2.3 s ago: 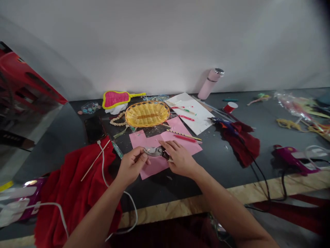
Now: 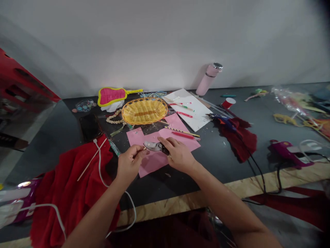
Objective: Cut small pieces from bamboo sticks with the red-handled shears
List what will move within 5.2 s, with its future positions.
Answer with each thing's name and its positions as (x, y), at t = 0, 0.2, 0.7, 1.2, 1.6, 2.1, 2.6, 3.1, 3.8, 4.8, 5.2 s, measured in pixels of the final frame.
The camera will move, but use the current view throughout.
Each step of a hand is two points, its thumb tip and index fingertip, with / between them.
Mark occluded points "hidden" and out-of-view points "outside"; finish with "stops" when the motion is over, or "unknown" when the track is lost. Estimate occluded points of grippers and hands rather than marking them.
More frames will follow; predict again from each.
left hand: (146, 150)/(146, 151) (146, 152)/(147, 155) (144, 150)/(146, 156) (148, 153)/(148, 159) (144, 150)/(146, 155) (146, 152)/(147, 155) (147, 151)/(148, 157) (145, 149)/(148, 150) (145, 150)/(148, 155) (145, 150)/(147, 156) (143, 149)/(146, 152)

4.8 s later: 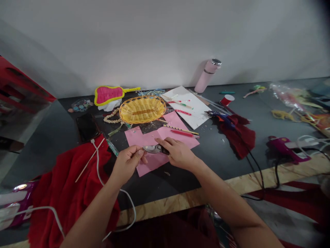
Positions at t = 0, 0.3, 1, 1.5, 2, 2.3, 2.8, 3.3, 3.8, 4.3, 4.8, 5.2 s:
red-handled shears: (162, 149) (161, 150) (165, 143) (169, 140) stops
short bamboo stick piece: (143, 149) (141, 147) (144, 148) (145, 149) (140, 144) (142, 147) (144, 147) (149, 151) stops
right hand: (170, 153)/(156, 139) (167, 155)/(155, 142) (161, 149)/(162, 135) (165, 145)/(166, 133) (167, 144)/(166, 133) (156, 148)/(151, 145) (153, 147)/(149, 149) (154, 151)/(152, 151) stops

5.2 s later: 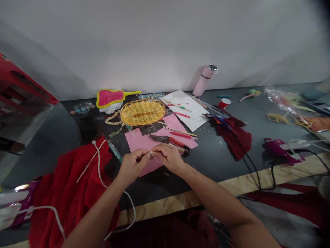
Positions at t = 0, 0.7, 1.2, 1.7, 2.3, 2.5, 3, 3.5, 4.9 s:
red-handled shears: (169, 141) (169, 141) (169, 141) (169, 141) (170, 142) (170, 142) (171, 127) (160, 143) (158, 149)
short bamboo stick piece: (151, 152) (151, 153) (151, 152) (143, 148) (141, 145) (142, 146) (140, 145) (135, 142) (140, 149)
left hand: (150, 155)/(153, 154) (150, 155)/(153, 153) (150, 155)/(153, 153) (144, 150)/(146, 150) (142, 148)/(144, 148) (142, 148)/(144, 149) (141, 146)/(143, 149) (135, 144)/(138, 144) (143, 150)/(147, 152)
right hand: (152, 153)/(151, 153) (153, 153)/(151, 153) (153, 153)/(151, 153) (154, 151)/(152, 152) (171, 143)/(172, 142) (170, 149)/(172, 145) (169, 142)/(170, 135) (169, 151)/(159, 144) (164, 154)/(156, 140)

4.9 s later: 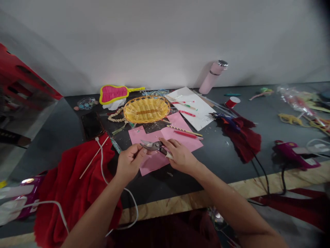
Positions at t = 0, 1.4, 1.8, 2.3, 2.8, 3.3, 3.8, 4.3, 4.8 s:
left hand: (146, 149)/(150, 151) (146, 148)/(146, 150) (145, 148)/(146, 149) (145, 148)/(146, 151) (145, 149)/(147, 150) (145, 148)/(146, 151) (145, 148)/(144, 149) (146, 149)/(145, 151) (145, 149)/(145, 152)

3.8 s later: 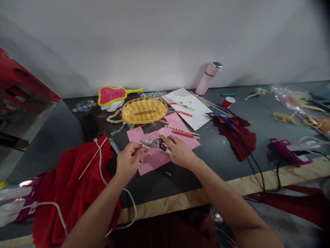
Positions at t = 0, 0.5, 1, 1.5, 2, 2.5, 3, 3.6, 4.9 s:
right hand: (170, 150)/(159, 135) (169, 152)/(158, 137) (170, 151)/(159, 136) (168, 152)/(159, 137) (170, 149)/(160, 135) (168, 151)/(159, 137) (171, 150)/(160, 136) (169, 150)/(160, 137) (168, 148)/(163, 142)

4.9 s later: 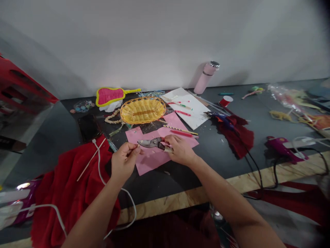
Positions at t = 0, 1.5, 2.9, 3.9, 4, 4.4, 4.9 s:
short bamboo stick piece: (138, 147) (143, 149) stops
left hand: (139, 149)/(140, 150) (144, 151)/(144, 153) (146, 149)/(145, 149) (142, 150)/(145, 152) (143, 151)/(146, 154) (142, 150)/(145, 151) (144, 151)/(146, 151)
right hand: (167, 148)/(162, 142) (166, 152)/(157, 137) (167, 148)/(160, 136) (167, 151)/(160, 144) (167, 151)/(159, 144) (167, 149)/(160, 144) (167, 150)/(161, 147)

